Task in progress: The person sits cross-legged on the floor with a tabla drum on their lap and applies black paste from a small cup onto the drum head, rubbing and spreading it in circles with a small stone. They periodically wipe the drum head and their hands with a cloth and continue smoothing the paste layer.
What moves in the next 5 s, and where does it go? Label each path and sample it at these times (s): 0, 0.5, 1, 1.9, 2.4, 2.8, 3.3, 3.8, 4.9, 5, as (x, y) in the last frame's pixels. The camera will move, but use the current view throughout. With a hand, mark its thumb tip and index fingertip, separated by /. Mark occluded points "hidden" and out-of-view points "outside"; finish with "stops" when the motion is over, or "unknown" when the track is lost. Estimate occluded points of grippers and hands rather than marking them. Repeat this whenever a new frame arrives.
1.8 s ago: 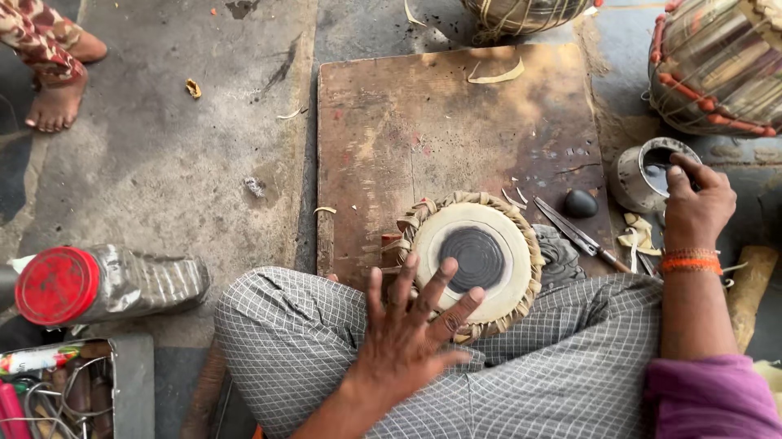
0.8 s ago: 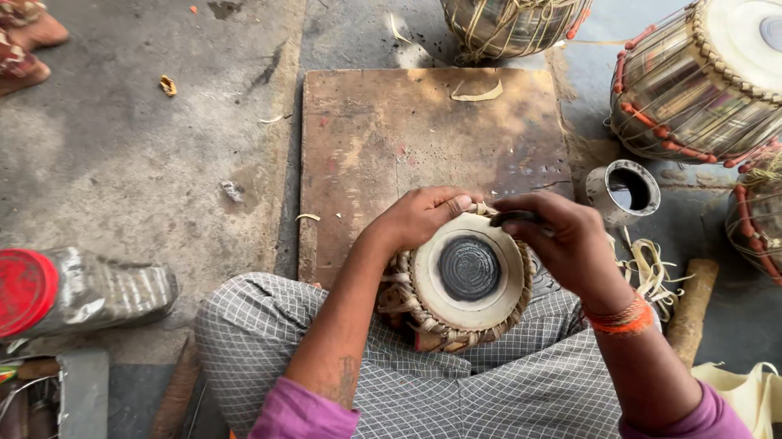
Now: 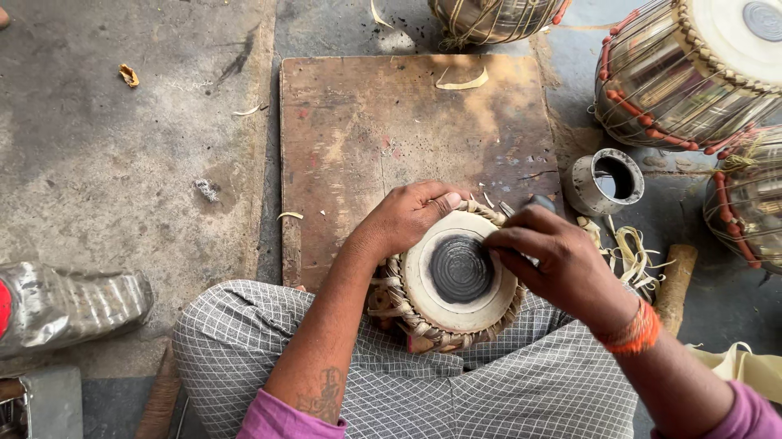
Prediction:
small dark scraping tool: (503, 248) (505, 241) (502, 254) (489, 246) (507, 243) (495, 251) (504, 242) (494, 252) (464, 239) (457, 242)
left hand: (460, 197)/(466, 195) (448, 182)/(440, 166) (460, 201)/(464, 194) (457, 205)/(465, 197) (437, 195)/(418, 179) (453, 201)/(458, 201) (449, 195)/(437, 180) (452, 206)/(461, 206) stops
right hand: (497, 258)/(488, 243) (493, 247)/(489, 232) (491, 262)/(487, 246) (482, 251)/(476, 234) (491, 245)/(489, 233) (487, 258)/(485, 242) (490, 248)/(487, 233) (487, 258)/(481, 240) (458, 244)/(447, 229) (455, 251)/(442, 233)

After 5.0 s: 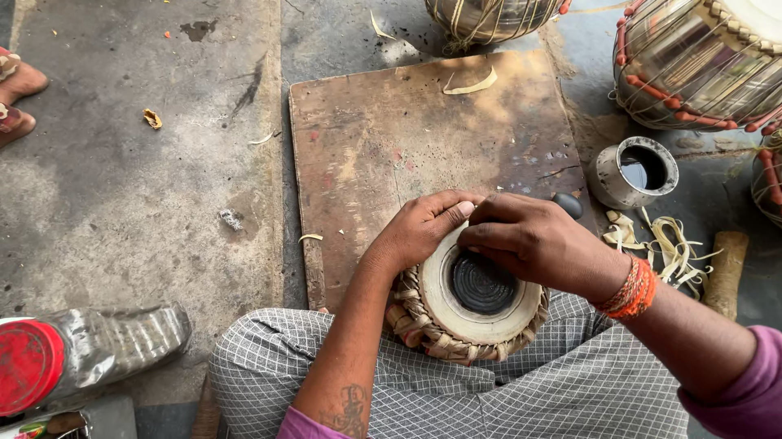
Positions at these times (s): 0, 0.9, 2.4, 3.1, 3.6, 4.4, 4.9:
small dark scraping tool: (479, 249) (531, 292) (495, 252) (519, 245) (529, 323) (524, 277) (501, 251)
left hand: (475, 206)/(484, 202) (468, 205)/(474, 201) (466, 215)/(477, 214) (469, 214)/(478, 204) (456, 217)/(457, 214) (470, 211)/(473, 206) (472, 210)/(476, 207)
right hand: (478, 258)/(462, 241) (521, 299)/(515, 281) (489, 260)/(480, 243) (497, 253)/(492, 239) (514, 321)/(513, 304) (516, 290)/(511, 273) (490, 257)/(483, 242)

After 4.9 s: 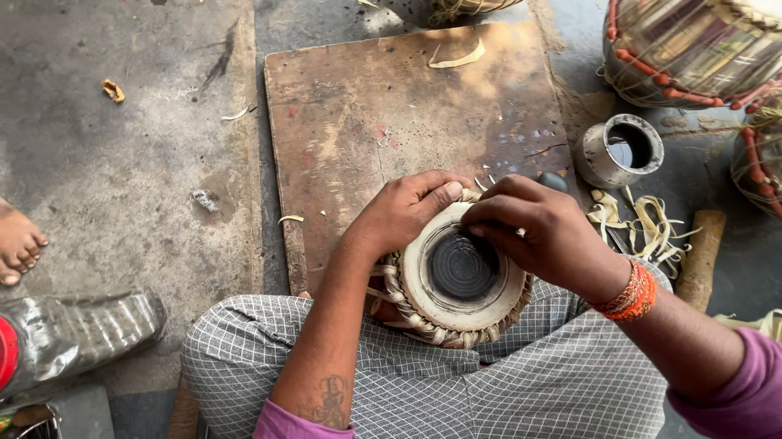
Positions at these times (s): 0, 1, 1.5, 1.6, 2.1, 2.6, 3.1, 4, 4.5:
small dark scraping tool: (489, 229) (482, 233) (512, 262) (514, 288) (500, 232) (528, 260) (502, 238) (480, 234) (512, 257)
left hand: (459, 188)/(464, 184) (456, 194)/(464, 190) (456, 195)/(462, 189) (452, 192)/(455, 184) (458, 189)/(467, 183) (428, 186)/(433, 179) (453, 187)/(450, 187) (455, 197)/(461, 191) (451, 197)/(457, 192)
right hand: (477, 235)/(470, 220) (468, 241)/(459, 223) (503, 275)/(497, 256) (502, 292)/(499, 274) (491, 238)/(486, 223) (508, 263)/(509, 252) (495, 245)/(490, 226) (480, 249)/(470, 228) (499, 264)/(494, 242)

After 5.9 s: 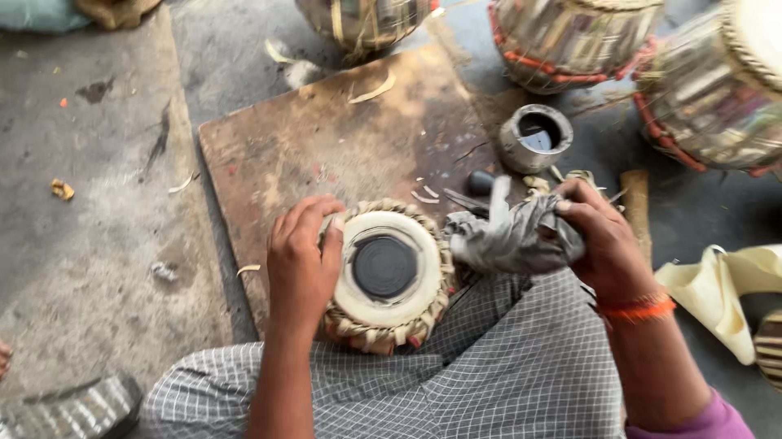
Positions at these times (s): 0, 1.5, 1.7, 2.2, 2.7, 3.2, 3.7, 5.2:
small tabla drum with black centre: (384, 268) (384, 256) (384, 256) (384, 256) (406, 276) (404, 287) (396, 274) (375, 261)
grey stained cloth: (513, 238) (478, 337) (481, 358) (512, 308) (450, 255) (475, 297) (473, 314) (551, 324)
left hand: (336, 222)/(337, 204) (451, 320)/(431, 335) (447, 318)/(430, 330) (449, 326)/(447, 318) (375, 218)/(380, 217) (375, 223)/(369, 232) (331, 239)/(320, 235) (540, 328)/(512, 317)
right hand: (563, 200)/(555, 195) (550, 292)/(516, 314) (534, 411)/(534, 407) (544, 266)/(523, 230) (453, 257)/(420, 243) (489, 323)/(459, 289) (480, 334)/(454, 319) (591, 357)/(543, 326)

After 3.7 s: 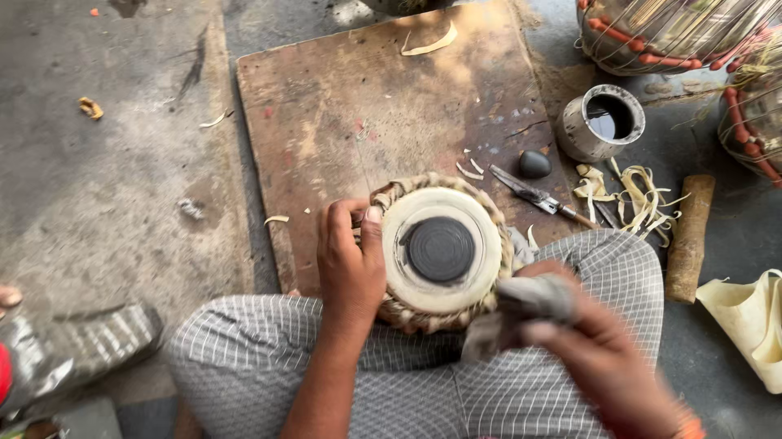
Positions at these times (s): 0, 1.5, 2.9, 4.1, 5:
small tabla drum with black centre: (439, 251) (444, 242) (457, 253) (441, 268) (439, 243)
grey stained cloth: (519, 307) (610, 328) (554, 304) (507, 306) (546, 300)
left hand: (374, 204)/(360, 197) (624, 344)/(586, 325) (428, 180)/(445, 171) (395, 198)/(402, 191) (557, 298)/(537, 311)
right hand: (525, 329)/(498, 309) (667, 380)/(610, 337) (506, 240)/(469, 211) (492, 349)/(483, 302) (599, 290)/(568, 288)

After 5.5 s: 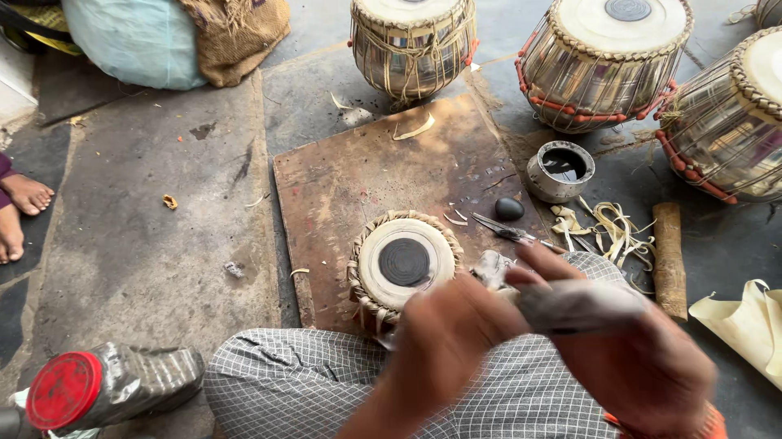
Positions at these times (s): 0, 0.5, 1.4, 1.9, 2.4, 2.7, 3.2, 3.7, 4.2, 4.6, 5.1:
small tabla drum with black centre: (404, 263) (414, 275) (426, 292) (428, 298) (422, 286) (416, 287) (413, 302) (408, 311) (407, 313) (408, 309) (410, 306)
small dark scraping tool: hidden hidden hidden hidden hidden hidden (519, 237) (586, 188) (573, 180) (579, 181) hidden
grey stained cloth: (556, 302) (523, 335) (532, 363) (530, 327) (520, 382) (518, 374) stops
left hand: (533, 312)/(518, 312) (379, 226)/(387, 220) (409, 247)/(421, 237) (405, 254)/(417, 245) (392, 233)/(403, 227) (386, 235)/(397, 233) (381, 252)/(392, 248) (375, 265)/(386, 257) (373, 271)/(386, 261) (377, 268)/(389, 258) (378, 258)/(389, 253)
right hand: (608, 339)/(537, 311) (521, 331)/(498, 303) (498, 303)/(476, 283) (497, 380)/(492, 349) (543, 403)/(535, 409) (543, 262)/(547, 251) (513, 240)/(519, 230) (585, 166)/(568, 166) (565, 183)/(564, 169) (565, 172)/(567, 168) (570, 147)/(587, 171)

